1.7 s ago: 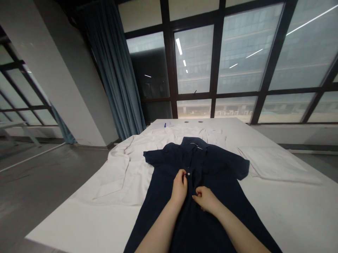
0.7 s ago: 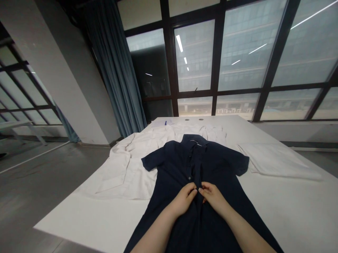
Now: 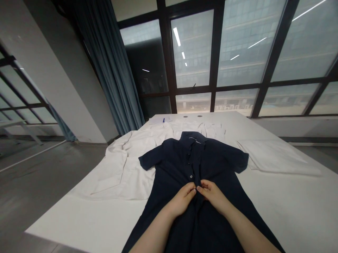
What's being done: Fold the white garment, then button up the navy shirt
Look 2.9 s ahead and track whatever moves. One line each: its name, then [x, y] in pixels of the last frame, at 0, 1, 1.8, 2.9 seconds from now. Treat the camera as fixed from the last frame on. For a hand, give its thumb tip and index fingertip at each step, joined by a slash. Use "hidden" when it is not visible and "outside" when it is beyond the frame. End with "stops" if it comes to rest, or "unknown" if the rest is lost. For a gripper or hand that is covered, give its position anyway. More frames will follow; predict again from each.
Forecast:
navy short-sleeved shirt: [196, 181] [195, 190] [199, 194] [200, 196]
left hand: [197, 189]/[200, 194] [185, 201]/[186, 202] [200, 229]/[205, 230] [206, 235]/[209, 232]
right hand: [197, 187]/[196, 188] [201, 222]/[204, 231] [204, 232]/[202, 226] [207, 231]/[206, 232]

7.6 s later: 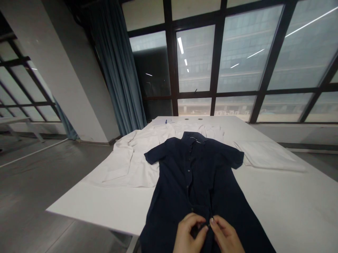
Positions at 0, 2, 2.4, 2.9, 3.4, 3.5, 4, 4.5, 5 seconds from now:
navy short-sleeved shirt: [199, 186] [196, 182] [193, 174] [193, 172] [192, 170] [193, 169] [193, 171] [192, 171] [193, 164]
left hand: [203, 227]/[207, 225] [168, 180]/[170, 183] [171, 139]/[170, 137] [169, 139]/[169, 138] [181, 136]/[181, 136] [181, 134]/[180, 134] [188, 146]/[183, 141] [185, 148]/[185, 149] [198, 170]/[190, 158]

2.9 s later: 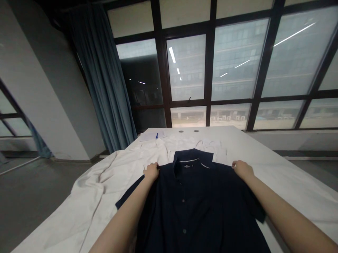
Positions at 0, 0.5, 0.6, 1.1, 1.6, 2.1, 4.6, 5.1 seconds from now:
navy short-sleeved shirt: [194, 226] [193, 221] [194, 219] [195, 225] [194, 226] [195, 223] [204, 231] outside
left hand: [159, 166]/[159, 164] [175, 161]/[175, 159] [175, 158]/[174, 157] [185, 179]/[178, 170] [182, 186]/[181, 185] [205, 242]/[190, 207] [195, 210]/[195, 202] unknown
right hand: [233, 164]/[232, 164] [206, 163]/[208, 165] [206, 159]/[207, 161] [210, 166]/[208, 166] [237, 174]/[236, 175] [210, 206]/[215, 206] unknown

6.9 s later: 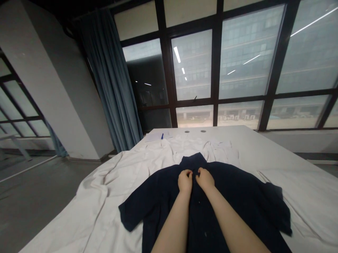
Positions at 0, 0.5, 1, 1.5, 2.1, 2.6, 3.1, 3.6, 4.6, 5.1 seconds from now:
left hand: [191, 173]/[193, 173] [196, 170]/[196, 170] [196, 171]/[197, 170] [198, 171]/[198, 172] [196, 171]/[197, 172] stops

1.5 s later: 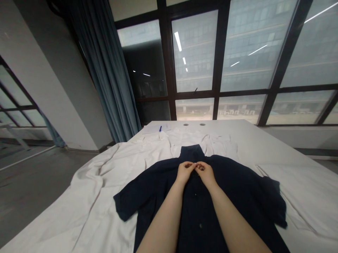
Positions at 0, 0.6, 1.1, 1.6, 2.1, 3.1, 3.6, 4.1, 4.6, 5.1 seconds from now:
left hand: [195, 164]/[195, 165] [193, 164]/[194, 165] [191, 164]/[194, 166] [191, 163]/[193, 163] [190, 164]/[193, 164] [191, 164]/[193, 166] [192, 165]/[187, 162] [192, 164]/[186, 165] [192, 167]/[193, 162] [187, 165]/[188, 162]

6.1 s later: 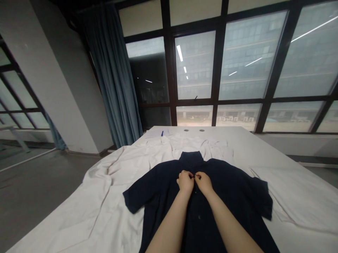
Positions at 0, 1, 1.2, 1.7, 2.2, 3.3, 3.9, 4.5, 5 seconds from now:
navy short-sleeved shirt: [199, 209] [197, 208] [198, 209] [198, 208] [198, 209] [199, 214] [200, 214] [200, 214] [202, 223]
left hand: [191, 178]/[193, 177] [193, 175]/[194, 176] [192, 174]/[193, 175] [191, 175]/[191, 175] [190, 175]/[191, 176] [194, 176]/[194, 176] [194, 176]/[194, 173] [187, 171]/[188, 170] [196, 197]/[195, 194]
right hand: [197, 177]/[194, 177] [196, 176]/[194, 176] [196, 176]/[194, 176] [196, 176]/[194, 175] [196, 177]/[193, 176] [198, 177]/[195, 177] [198, 175]/[197, 176] [201, 173]/[199, 174] [201, 197]/[201, 196]

